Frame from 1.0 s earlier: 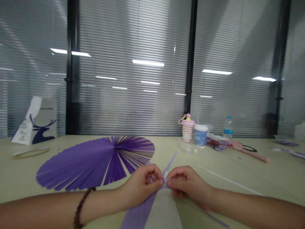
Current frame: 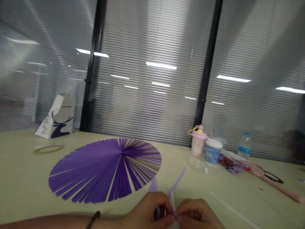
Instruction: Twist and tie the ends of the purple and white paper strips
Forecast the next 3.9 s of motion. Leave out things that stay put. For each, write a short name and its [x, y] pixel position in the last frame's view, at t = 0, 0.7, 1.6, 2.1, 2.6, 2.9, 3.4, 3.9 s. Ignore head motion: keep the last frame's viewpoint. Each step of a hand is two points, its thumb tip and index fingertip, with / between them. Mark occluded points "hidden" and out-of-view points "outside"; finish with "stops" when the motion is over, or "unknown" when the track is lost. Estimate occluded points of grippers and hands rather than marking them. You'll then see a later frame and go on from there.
light purple paper strip: [175, 215] [177, 190] [175, 204] [177, 199] [177, 198] [177, 198] [178, 200] [179, 201]
left hand: [173, 219]/[172, 221] [176, 190]/[176, 195] [174, 206]/[177, 210] [179, 199]/[179, 204] [178, 197]/[176, 204] [177, 195]/[175, 204] [178, 203]/[179, 205] [179, 201]/[177, 202]
right hand: [179, 217]/[176, 217] [180, 193]/[177, 193] [181, 207]/[176, 209] [182, 202]/[177, 204] [181, 198]/[179, 201] [180, 198]/[179, 201] [183, 202]/[180, 204] [182, 204]/[180, 205]

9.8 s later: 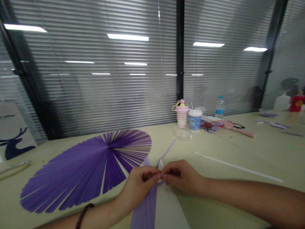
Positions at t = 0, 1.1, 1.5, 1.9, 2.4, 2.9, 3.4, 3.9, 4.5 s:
left hand: [163, 176]/[164, 178] [162, 175]/[165, 178] [164, 177]/[163, 179] [164, 177]/[164, 180] [160, 173]/[160, 179] [161, 174]/[160, 174] [161, 174]/[162, 175] [163, 176]/[163, 177] [163, 176]/[163, 178]

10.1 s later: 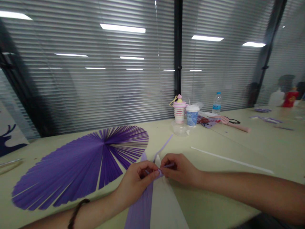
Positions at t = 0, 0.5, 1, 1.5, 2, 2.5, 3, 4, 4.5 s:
left hand: [160, 174]/[160, 175] [157, 168]/[156, 170] [157, 169]/[160, 168] [157, 170]/[159, 169] [159, 172]/[159, 173] [159, 173]/[159, 174] [157, 175]/[158, 177] [157, 172]/[159, 175] [159, 173]/[158, 175]

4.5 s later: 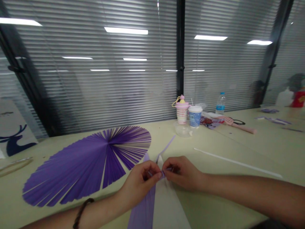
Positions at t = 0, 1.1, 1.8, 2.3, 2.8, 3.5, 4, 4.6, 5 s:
left hand: [162, 174]/[161, 176] [161, 170]/[160, 170] [163, 175]/[163, 171] [163, 173]/[164, 176] [163, 173]/[163, 178] [164, 175]/[162, 175] [164, 175]/[162, 179] [162, 172]/[162, 175] [163, 178]/[162, 179]

